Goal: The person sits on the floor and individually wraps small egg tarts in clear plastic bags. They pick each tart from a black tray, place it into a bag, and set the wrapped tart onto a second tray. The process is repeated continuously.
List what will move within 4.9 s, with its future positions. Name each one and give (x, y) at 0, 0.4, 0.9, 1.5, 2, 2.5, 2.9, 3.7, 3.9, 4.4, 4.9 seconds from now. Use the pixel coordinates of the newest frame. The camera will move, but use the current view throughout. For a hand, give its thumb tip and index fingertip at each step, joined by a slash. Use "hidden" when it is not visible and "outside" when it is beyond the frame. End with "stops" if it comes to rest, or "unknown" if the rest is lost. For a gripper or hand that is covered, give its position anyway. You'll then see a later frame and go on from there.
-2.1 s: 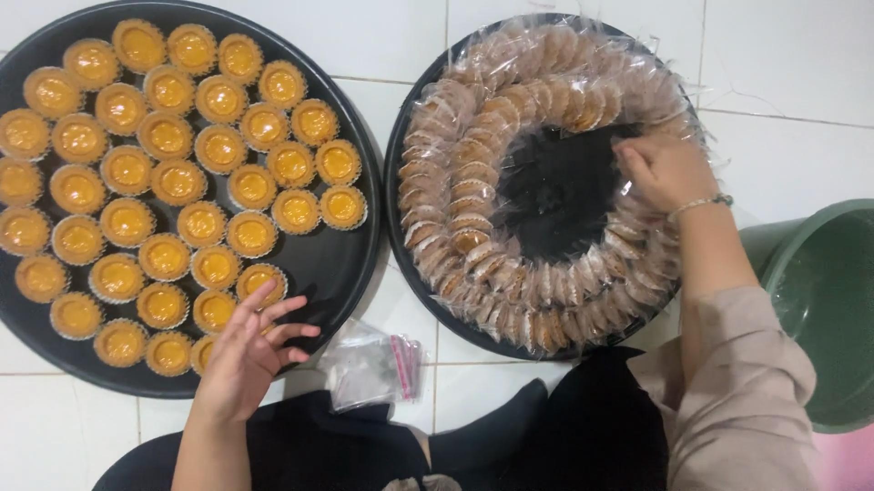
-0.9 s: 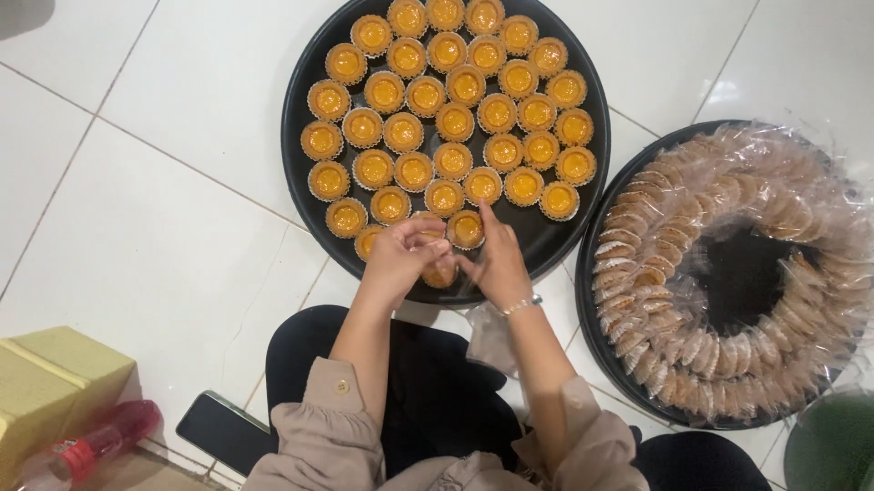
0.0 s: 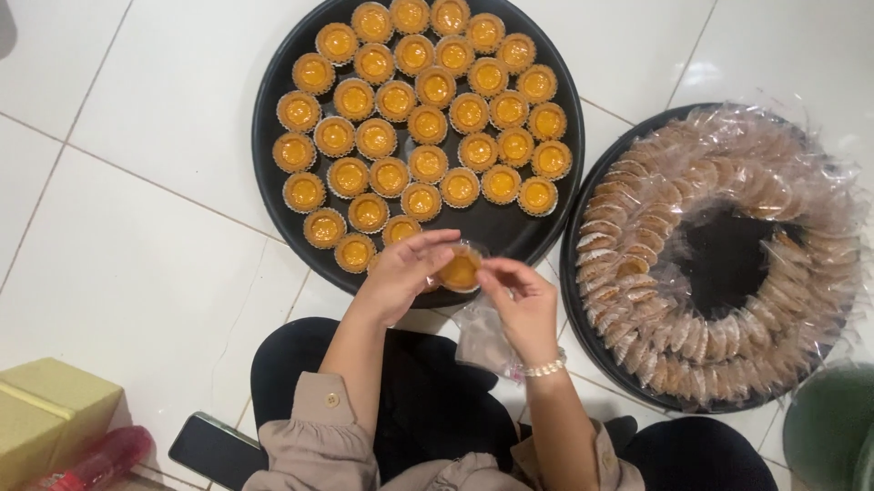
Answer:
egg tart in foil cup: (459, 270) (486, 287) (791, 235) stops
egg tart in foil cup: hidden hidden hidden hidden hidden hidden hidden (448, 251) (454, 251) (484, 262) (496, 234)
small clear plastic bag: (459, 265) (484, 287) (785, 236) (788, 235) (791, 234) (791, 234) (791, 234) hidden hidden hidden hidden
small clear plastic bag: hidden hidden hidden hidden hidden hidden (495, 264) (416, 248) (423, 259) (376, 280) (328, 302)
left hand: (457, 256)/(458, 231) (494, 320)/(482, 245) (459, 257)/(457, 229) (457, 253)/(458, 231) (457, 246)/(452, 224) (485, 276)/(466, 228) (476, 269)/(476, 258) (401, 232)/(400, 221) (404, 231)/(406, 215) (393, 245)/(391, 229) (297, 325)/(297, 315)
right hand: (477, 276)/(484, 258) (502, 313)/(498, 307) (792, 237)/(789, 229) (774, 238)/(776, 212) (657, 263)/(670, 246) (550, 290)/(551, 293) (504, 281)/(532, 248) (449, 278)/(465, 209) (452, 284)/(476, 212) (516, 281)/(529, 219) (460, 271)/(488, 231)

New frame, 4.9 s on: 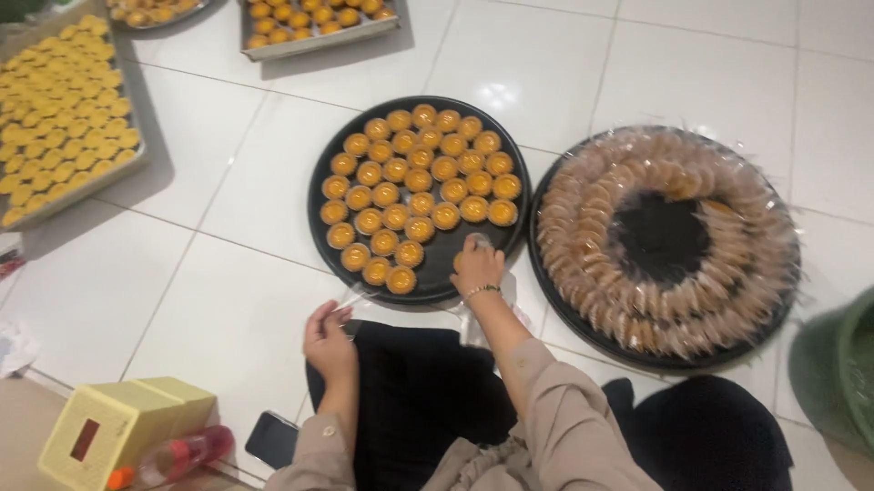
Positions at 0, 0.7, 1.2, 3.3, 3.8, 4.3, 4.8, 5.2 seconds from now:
egg tart in foil cup: (477, 245) (467, 244) (455, 268) (484, 361) (518, 401) (513, 405) stops
small clear plastic bag: (354, 297) (362, 297) (411, 304) hidden (512, 421) (501, 426) stops
small green scrap: hidden hidden hidden (741, 417) (559, 409) (539, 412) (533, 408) (595, 399)
left hand: (333, 315)/(332, 306) (358, 301)/(357, 283) (390, 294)/(395, 289) (471, 340)/(487, 343) (504, 378)/(525, 384) (507, 384)/(521, 386) (509, 386)/(520, 385) (498, 384)/(512, 386)
right hand: (454, 278)/(470, 244) (459, 261)/(473, 214) (452, 295)/(475, 223) (711, 410)/(716, 405) (566, 409)/(562, 399) (544, 404)/(539, 395) (540, 403)/(533, 392) (602, 395)/(606, 382)

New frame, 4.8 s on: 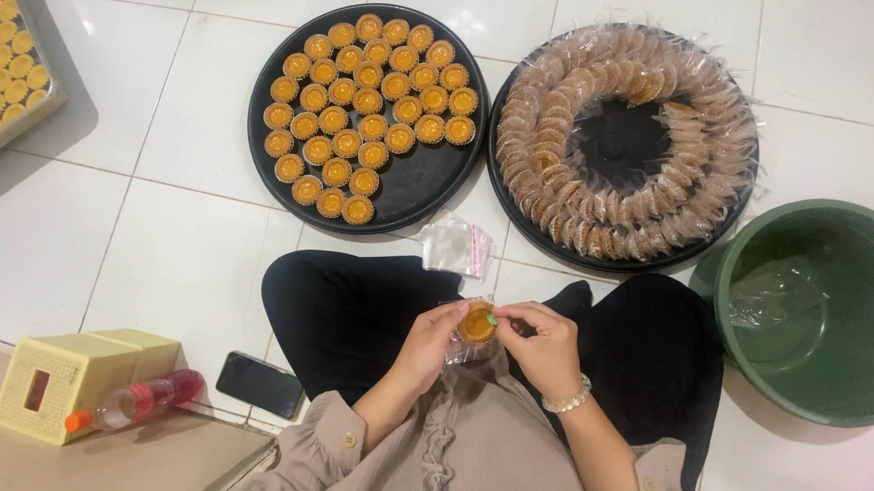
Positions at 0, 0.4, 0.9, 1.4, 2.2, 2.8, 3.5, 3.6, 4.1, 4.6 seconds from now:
egg tart in foil cup: (477, 323) (474, 325) (477, 334) (454, 339) (508, 296) (485, 256) (453, 284) (446, 289) (430, 285) (481, 266)
small clear plastic bag: (467, 344) (467, 347) (469, 355) (446, 358) (355, 316) (396, 255) (436, 264) (440, 272) (432, 282) (481, 266)
small green scrap: (492, 319) (556, 308) (801, 380) stops
left hand: (470, 304)/(483, 304) (461, 305)/(477, 307) (466, 309)/(487, 316) (447, 304)/(464, 308) (340, 311)/(339, 305) (365, 253)/(364, 234) (406, 270)/(407, 252) (406, 271)/(410, 256) (423, 294)/(419, 259) (497, 285)/(487, 227)
right hand: (502, 318)/(495, 308) (565, 305)/(569, 292) (486, 370)/(482, 299) (462, 362)/(448, 297) (528, 305)/(526, 257) (479, 295)/(509, 198) (455, 316)/(483, 217) (449, 318)/(473, 224) (448, 288)/(449, 274) (503, 275)/(493, 273)

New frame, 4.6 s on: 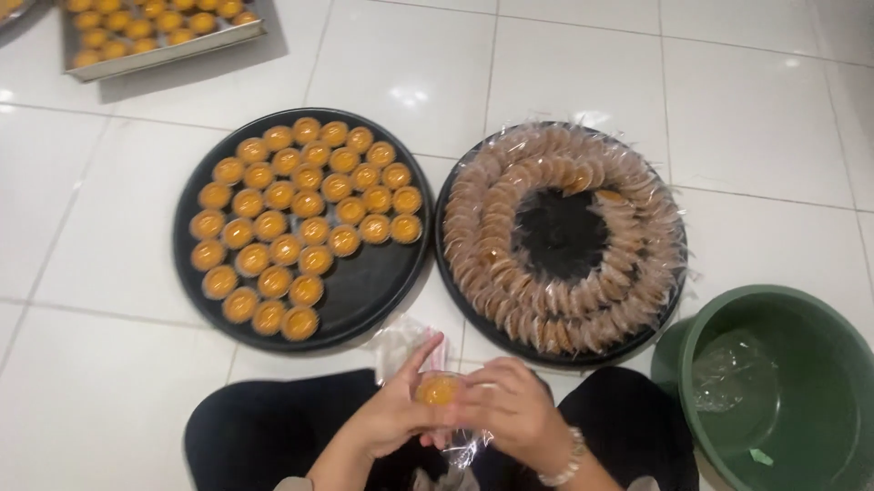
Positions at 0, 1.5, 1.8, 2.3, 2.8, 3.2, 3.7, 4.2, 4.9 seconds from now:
egg tart in foil cup: (437, 393) (612, 201) (618, 202) (617, 199) (607, 191) stops
egg tart in foil cup: (344, 240) (344, 240) (344, 240) (344, 240) (344, 240) (344, 240) (344, 240) (344, 240) (355, 254)
small clear plastic bag: (437, 393) (612, 201) (618, 202) (617, 199) (607, 191) stops
small clear plastic bag: hidden hidden hidden hidden hidden hidden hidden (390, 325) (328, 283)
left hand: (456, 417)/(441, 339) (337, 272)/(341, 246) (318, 274)/(316, 253) (324, 272)/(325, 250) (324, 269)/(326, 248) (325, 273)/(327, 250) (307, 268)/(308, 246) (397, 322)/(389, 308) (320, 278)/(317, 269)
right hand: (461, 419)/(449, 416) (600, 200)/(597, 196) (620, 200)/(614, 198) (623, 201)/(606, 196) (638, 225)/(635, 223) (584, 212)/(582, 187) (513, 276)/(510, 255) (417, 335)/(412, 331) (354, 269)/(367, 217)

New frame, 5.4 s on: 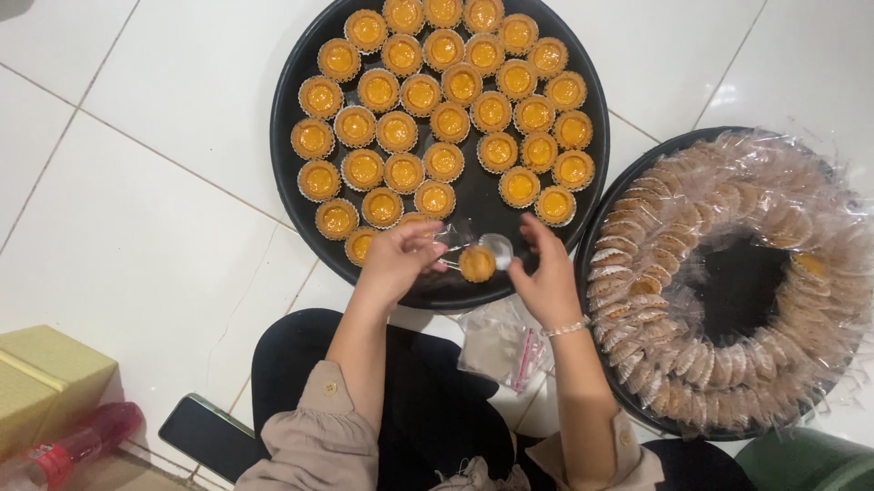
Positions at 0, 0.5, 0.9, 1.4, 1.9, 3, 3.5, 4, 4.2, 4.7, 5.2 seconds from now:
egg tart in foil cup: (477, 263) (504, 250) (500, 228) (490, 282) (479, 279) (802, 258) (790, 259) (802, 260) stops
small clear plastic bag: (457, 245) (449, 237) (460, 238) (473, 263) (483, 272) (800, 258) (789, 259) (802, 260) stops
left hand: (441, 252)/(441, 224) (424, 225)/(429, 211) (435, 233)/(438, 211) (460, 254)/(461, 238) (483, 275)/(483, 235) (500, 274)/(500, 244) (494, 276)/(496, 243) (497, 274)/(501, 240) (498, 275)/(502, 240) (482, 257)/(480, 221) (520, 368)/(492, 312)
right hand: (516, 264)/(525, 216) (489, 269)/(526, 203) (488, 251)/(529, 188) (490, 316)/(546, 213) (519, 274)/(515, 269) (813, 285)/(811, 283) (806, 275)/(804, 281) (746, 278)/(744, 244) (788, 272)/(795, 248) (565, 351)/(577, 330) (522, 364)/(527, 357)

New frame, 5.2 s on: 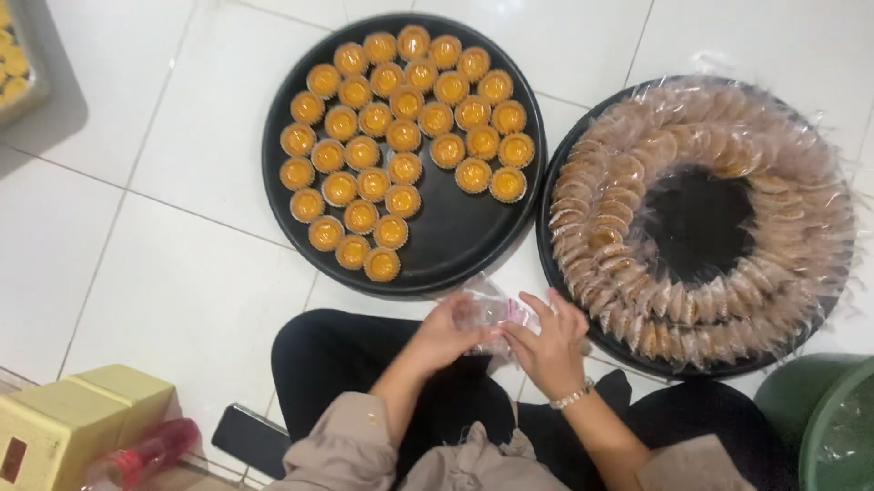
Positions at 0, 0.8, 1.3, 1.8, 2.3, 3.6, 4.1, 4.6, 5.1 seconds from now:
egg tart in foil cup: (472, 176) (457, 200) (435, 259) (432, 259) (427, 261) (430, 264) (448, 279) (654, 245) (642, 233)
small clear plastic bag: (492, 316) (407, 241) (412, 252) (427, 254) (424, 257) (431, 256) (447, 279) (655, 240) (642, 233)
left hand: (498, 336)/(473, 297) (394, 233)/(391, 217) (416, 257)/(417, 238) (420, 262)/(420, 232) (422, 248)/(425, 231) (414, 244)/(432, 240) (446, 300)/(448, 239) (439, 261)/(440, 234) (422, 250)/(428, 232)
right hand: (501, 334)/(506, 328) (452, 221)/(475, 154) (448, 284)/(464, 204) (459, 282)/(462, 227) (441, 265)/(448, 244) (460, 242)/(461, 246) (472, 302)/(464, 293) (656, 242)/(662, 249) (509, 325)/(510, 319)

